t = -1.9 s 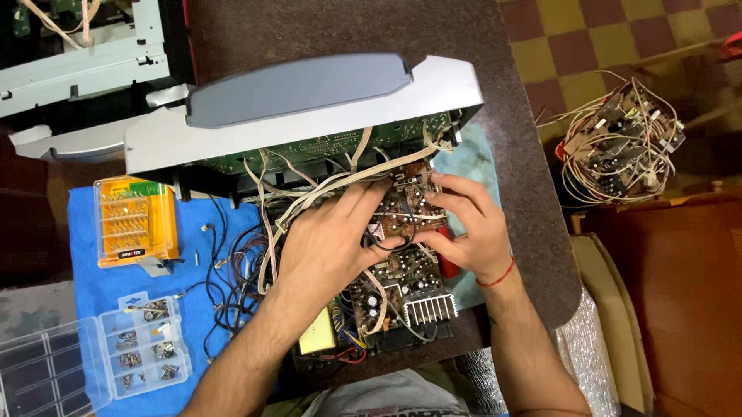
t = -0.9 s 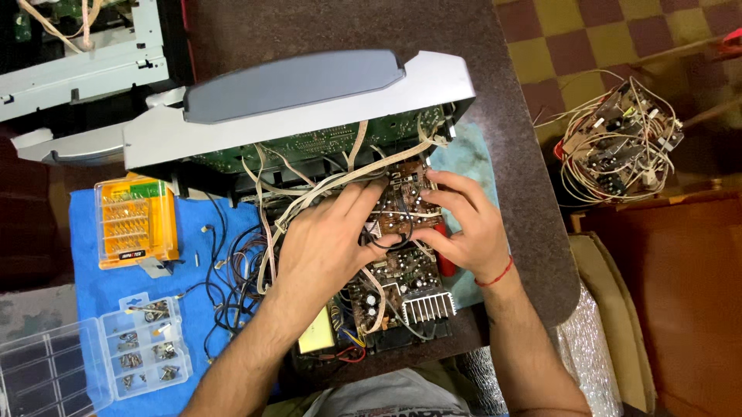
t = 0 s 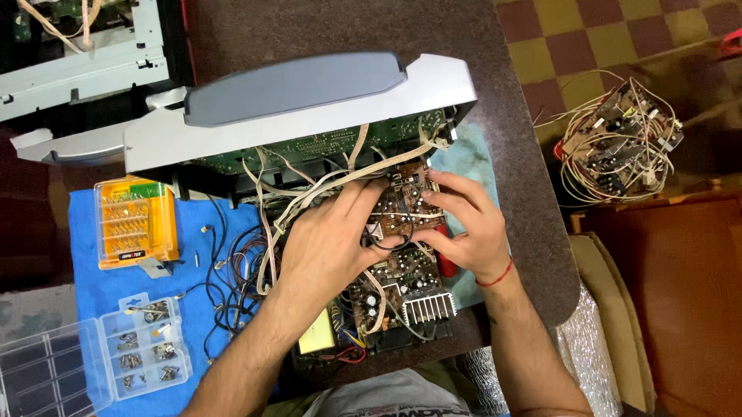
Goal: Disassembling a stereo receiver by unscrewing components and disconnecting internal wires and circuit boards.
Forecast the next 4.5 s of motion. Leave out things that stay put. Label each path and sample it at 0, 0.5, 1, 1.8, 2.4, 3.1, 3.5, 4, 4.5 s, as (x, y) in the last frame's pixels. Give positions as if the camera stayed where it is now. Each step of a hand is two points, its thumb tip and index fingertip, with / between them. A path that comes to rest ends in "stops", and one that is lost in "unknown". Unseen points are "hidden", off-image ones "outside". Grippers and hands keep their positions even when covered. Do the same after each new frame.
right hand: (410, 237)/(425, 196) (411, 237)/(427, 196) (409, 238)/(440, 195) (409, 237)/(441, 194) (410, 234)/(439, 193) (411, 235)/(439, 193) (411, 236)/(438, 193) (411, 236)/(439, 193) (409, 255)/(429, 203)

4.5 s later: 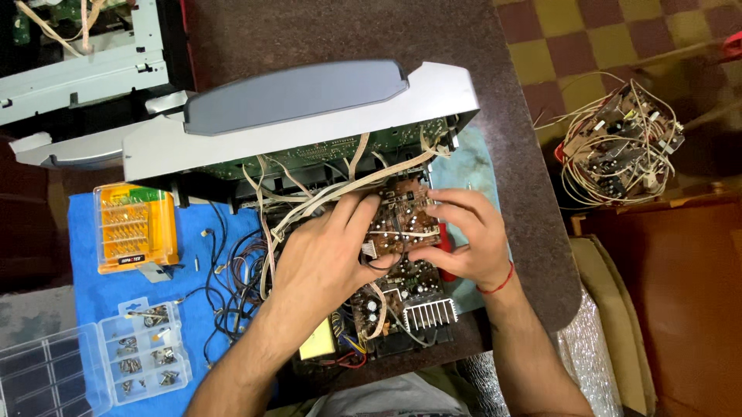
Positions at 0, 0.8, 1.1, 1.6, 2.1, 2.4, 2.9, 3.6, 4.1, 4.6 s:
small brown circuit board: (403, 218) (397, 223) (397, 214) (393, 222) (394, 231) (411, 225) (408, 222) (412, 218) (414, 218) (420, 230)
left hand: (396, 260)/(373, 204) (389, 262)/(368, 205) (390, 250)/(369, 200) (386, 271)/(361, 209) (335, 264)/(332, 249) (303, 256)/(307, 244) (320, 227)/(346, 200) (332, 237)/(362, 184) (337, 231)/(369, 189) (322, 229)/(342, 202)
right hand: (409, 261)/(429, 210) (405, 261)/(415, 219) (403, 245)/(416, 210) (406, 257)/(418, 220) (409, 269)/(423, 235) (424, 265)/(440, 229) (415, 252)/(433, 221) (419, 246)/(436, 221) (420, 246)/(438, 220) (425, 266)/(442, 230)

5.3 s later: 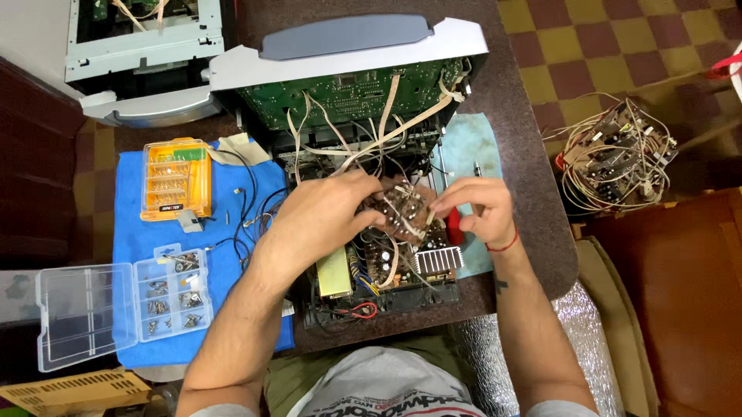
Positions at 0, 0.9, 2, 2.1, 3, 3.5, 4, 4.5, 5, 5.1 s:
small brown circuit board: (405, 210) (406, 219) (398, 255) (395, 253) (391, 234) (389, 242) (397, 235) (397, 222) (405, 217) (404, 217)
left hand: (374, 217)/(380, 191) (359, 201)/(370, 179) (310, 307)/(313, 293) (316, 308)/(318, 291) (329, 303)/(329, 286) (329, 303)/(331, 287) (333, 306)/(333, 287) (349, 258)/(360, 239) (375, 198)/(387, 181) (373, 190)/(381, 172)
right hand: (470, 230)/(437, 209) (453, 192)/(440, 193) (411, 288)/(404, 268) (401, 290)/(394, 269) (395, 255)/(407, 243) (394, 265)/(404, 230) (414, 253)/(421, 212) (409, 230)/(429, 214) (415, 220)/(414, 176) (414, 214)/(413, 166)

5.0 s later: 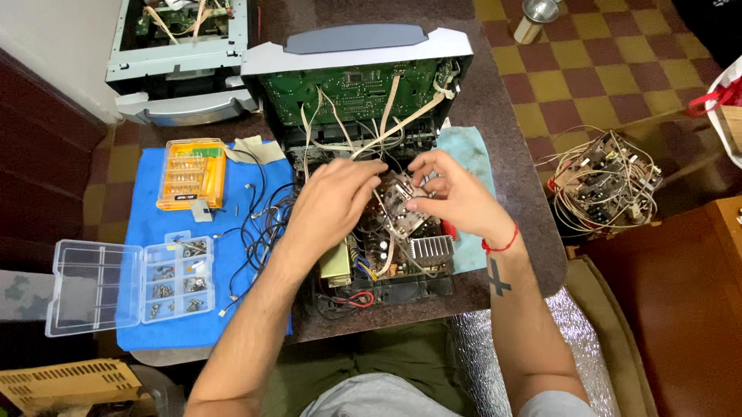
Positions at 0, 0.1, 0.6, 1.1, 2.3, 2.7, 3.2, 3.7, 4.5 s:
small brown circuit board: (402, 205) (402, 204) (395, 199) (388, 213) (392, 206) (389, 201) (399, 200) stops
long cream ribbon cable: (373, 142) (373, 142) (370, 128) (364, 133) (372, 157) stops
short white cable with plug: hidden hidden hidden (375, 163) (360, 169) (354, 173) (376, 173) stops
left hand: (377, 177)/(387, 167) (375, 168)/(382, 158) (343, 163)/(359, 145) (302, 160)/(329, 158) (347, 187)/(347, 169) (345, 174)/(347, 164) (374, 200)/(379, 190) (378, 195)/(383, 187) (376, 203)/(384, 198)
right hand: (412, 207)/(411, 168) (411, 201)/(411, 158) (402, 194)/(402, 180) (396, 205)/(402, 199) (410, 183)/(402, 180) (410, 192)/(399, 181) (409, 213)/(406, 184) (404, 213)/(405, 188) (396, 212)/(399, 185)

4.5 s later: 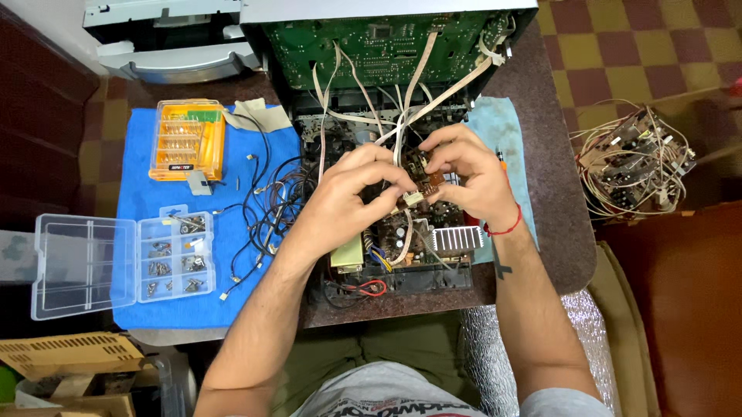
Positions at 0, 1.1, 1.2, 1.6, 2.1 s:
left hand: (401, 191)/(412, 187) (419, 192)/(422, 187) stops
right hand: (422, 201)/(426, 169) (422, 201)/(437, 175) (422, 202)/(434, 178) (422, 198)/(430, 183) (421, 197)/(428, 184)

